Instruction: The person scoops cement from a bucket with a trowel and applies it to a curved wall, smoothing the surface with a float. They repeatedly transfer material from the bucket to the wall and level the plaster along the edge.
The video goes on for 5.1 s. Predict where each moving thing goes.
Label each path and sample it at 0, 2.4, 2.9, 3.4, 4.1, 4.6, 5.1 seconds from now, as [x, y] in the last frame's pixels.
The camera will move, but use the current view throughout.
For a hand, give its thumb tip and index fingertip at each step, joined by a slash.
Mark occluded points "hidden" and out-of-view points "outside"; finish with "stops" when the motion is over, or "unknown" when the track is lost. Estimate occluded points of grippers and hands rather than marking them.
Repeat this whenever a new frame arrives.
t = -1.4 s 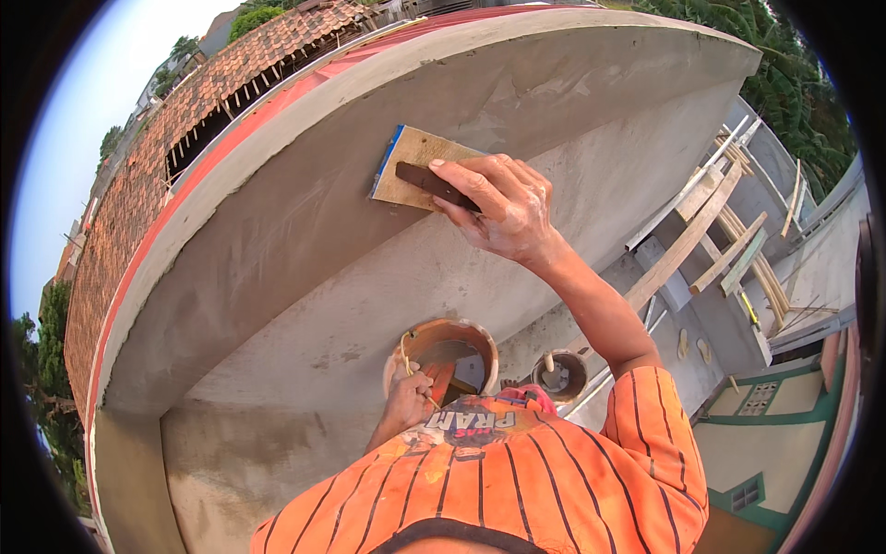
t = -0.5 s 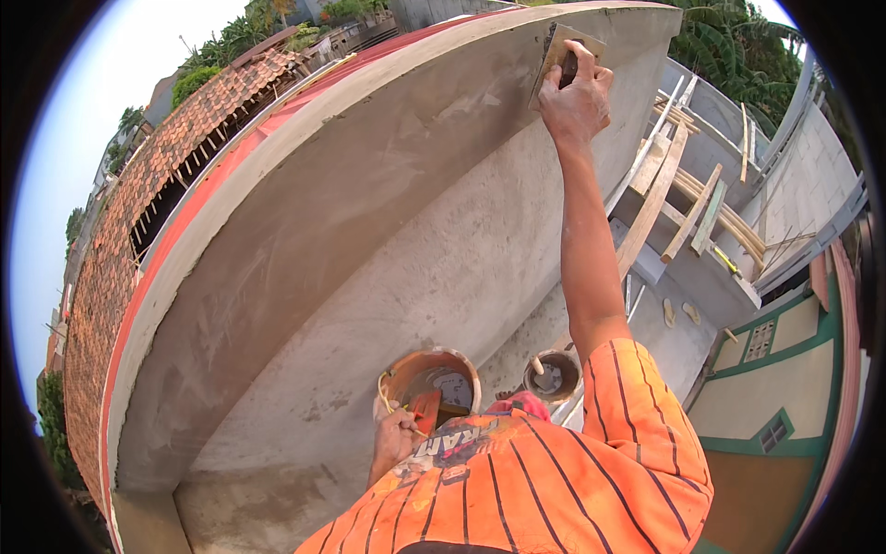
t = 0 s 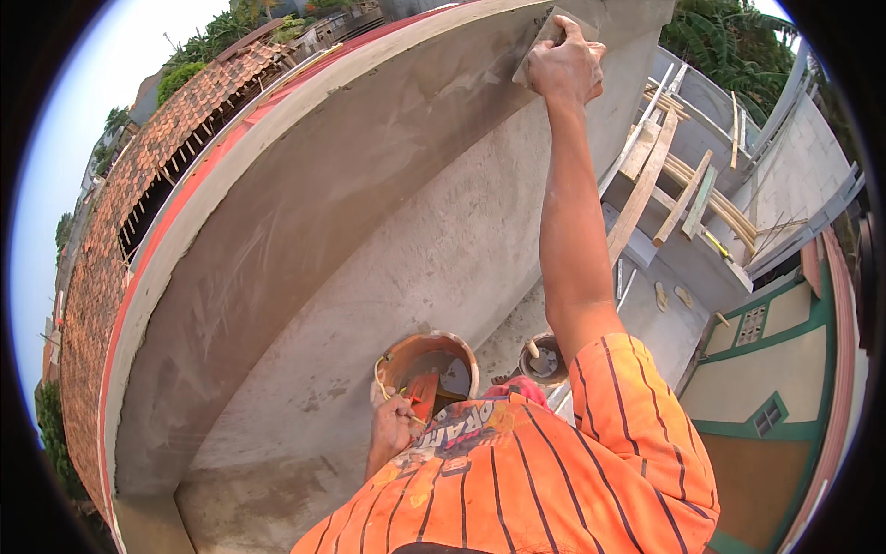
wooden float with blue edge and dark handle: [554, 46] [539, 92] [528, 89] [524, 91] outside outside outside
right hand: [549, 42]/[561, 18] [548, 81]/[536, 47] [536, 85]/[527, 46] [532, 89]/[522, 51] outside outside outside

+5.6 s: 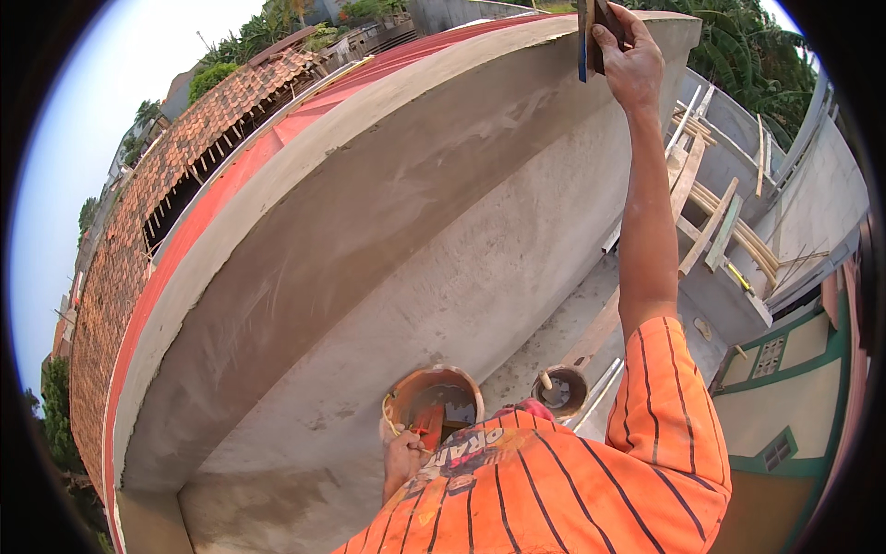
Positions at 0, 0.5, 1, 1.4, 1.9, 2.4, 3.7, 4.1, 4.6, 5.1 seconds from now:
wooden float with blue edge and dark handle: [591, 37] [522, 95] [503, 117] [551, 37] [618, 36] [432, 181] [460, 401] [462, 420] [447, 396] [228, 206]
orange bucket with yellow handle: [433, 406] [433, 406] [434, 404] [435, 405] [435, 406] [434, 405] [418, 420] [414, 423] stops
folded orange printed paper: [428, 422] [428, 423] [428, 422] [428, 421] [427, 424] [427, 421] [377, 457] [367, 458] [371, 460] [376, 458]
right hand: [596, 33]/[604, 6] [529, 111]/[530, 76] [505, 111]/[486, 73] [549, 32]/[531, 22] [617, 24]/[624, 7] [444, 196]/[432, 164] [449, 391]/[448, 386] [455, 410]/[457, 404] [440, 391]/[434, 389] [201, 220]/[197, 178]

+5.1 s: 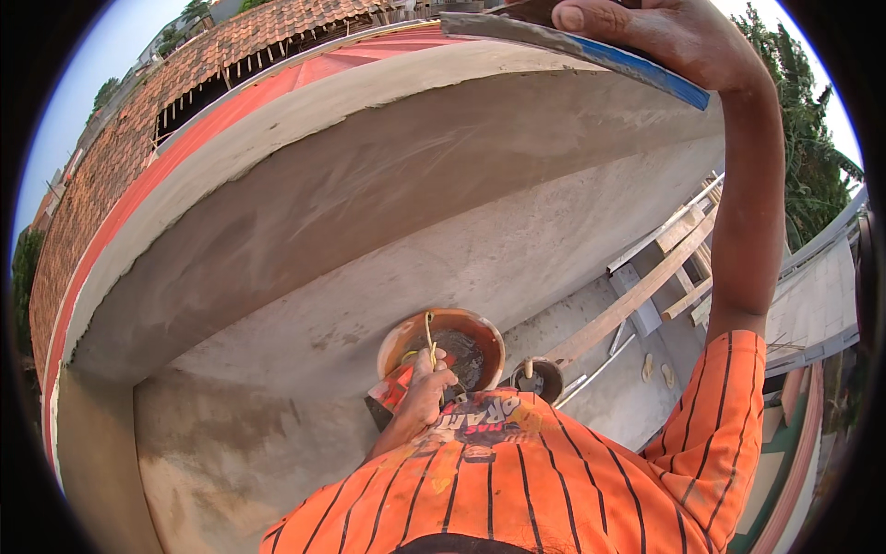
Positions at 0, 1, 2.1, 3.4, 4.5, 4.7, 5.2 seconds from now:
wooden float with blue edge and dark handle: [574, 44] [607, 80] [663, 86] [548, 59] [449, 84] [327, 230] [338, 207]
right hand: [563, 33]/[521, 2] [602, 78]/[636, 62] [664, 79]/[684, 73] [531, 52]/[570, 26] [433, 86]/[464, 44] [351, 235]/[327, 206] [360, 222]/[342, 192]

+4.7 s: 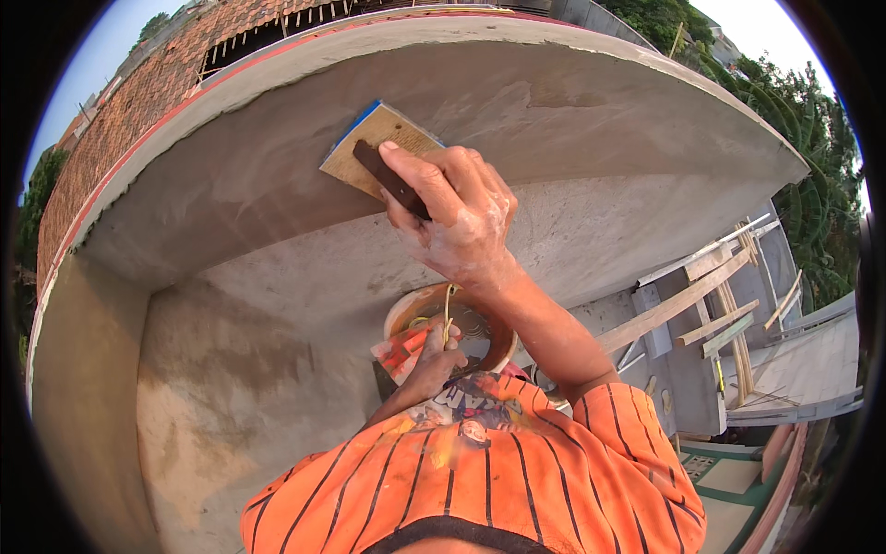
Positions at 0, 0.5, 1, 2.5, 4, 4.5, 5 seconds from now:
wooden float with blue edge and dark handle: [388, 166] [403, 147] [587, 41] [517, 29] [472, 339] [482, 317] [624, 71]
right hand: [409, 178]/[397, 140] [420, 168]/[414, 131] [566, 13]/outside [513, 6]/[540, 8] [462, 345]/[460, 333] [486, 321]/[483, 301] [600, 74]/[648, 57]

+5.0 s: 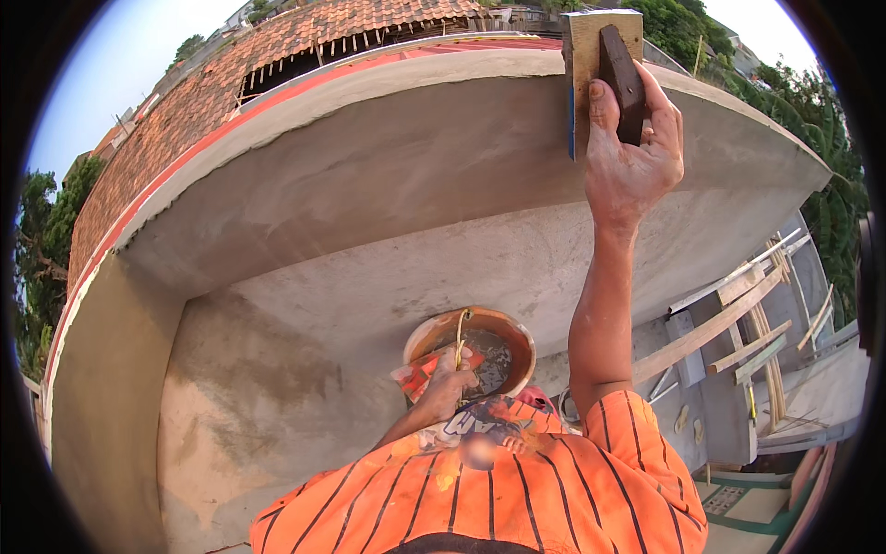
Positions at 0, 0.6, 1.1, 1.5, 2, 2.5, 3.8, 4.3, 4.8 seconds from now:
wooden float with blue edge and dark handle: [606, 83] [644, 113] [412, 123] [527, 73] [663, 52] [709, 89] [706, 118] [356, 185] [671, 104]
folded orange printed paper: [421, 377] [421, 374] [419, 375] [415, 374] [417, 371] [427, 368] [442, 364] hidden hidden
left hand: [474, 378]/[471, 353] [471, 381]/[470, 356] [471, 381]/[467, 357] [469, 380]/[463, 355] [467, 380]/[463, 354] [463, 382]/[458, 358] [457, 384]/[452, 363] unknown
right hand: [585, 90]/[626, 65] [613, 113]/[647, 92] [427, 148]/[412, 82] [530, 55]/[530, 41] [650, 38]/[649, 37] [705, 77]/[707, 73] [699, 108]/[724, 104] [355, 209]/[344, 183] [662, 105]/[693, 96]

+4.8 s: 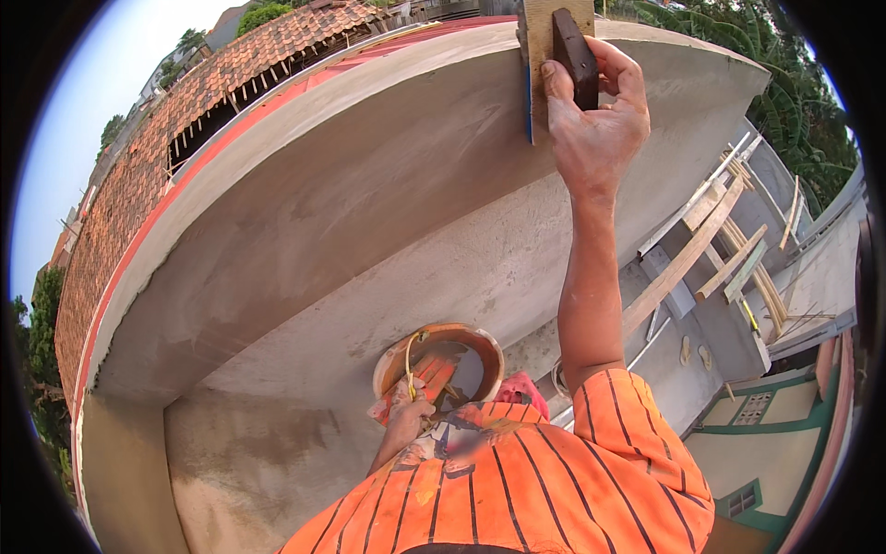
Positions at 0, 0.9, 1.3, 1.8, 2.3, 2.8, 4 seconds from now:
wooden float with blue edge and dark handle: [559, 62] [655, 61] [338, 177] [513, 94] [506, 95] [543, 129] [652, 82]
right hand: [549, 66]/[583, 44] [654, 52]/[676, 50] [373, 196]/[373, 152] [491, 105]/[526, 66] [485, 108]/[489, 72] [515, 128]/[542, 91] [660, 69]/[687, 71]

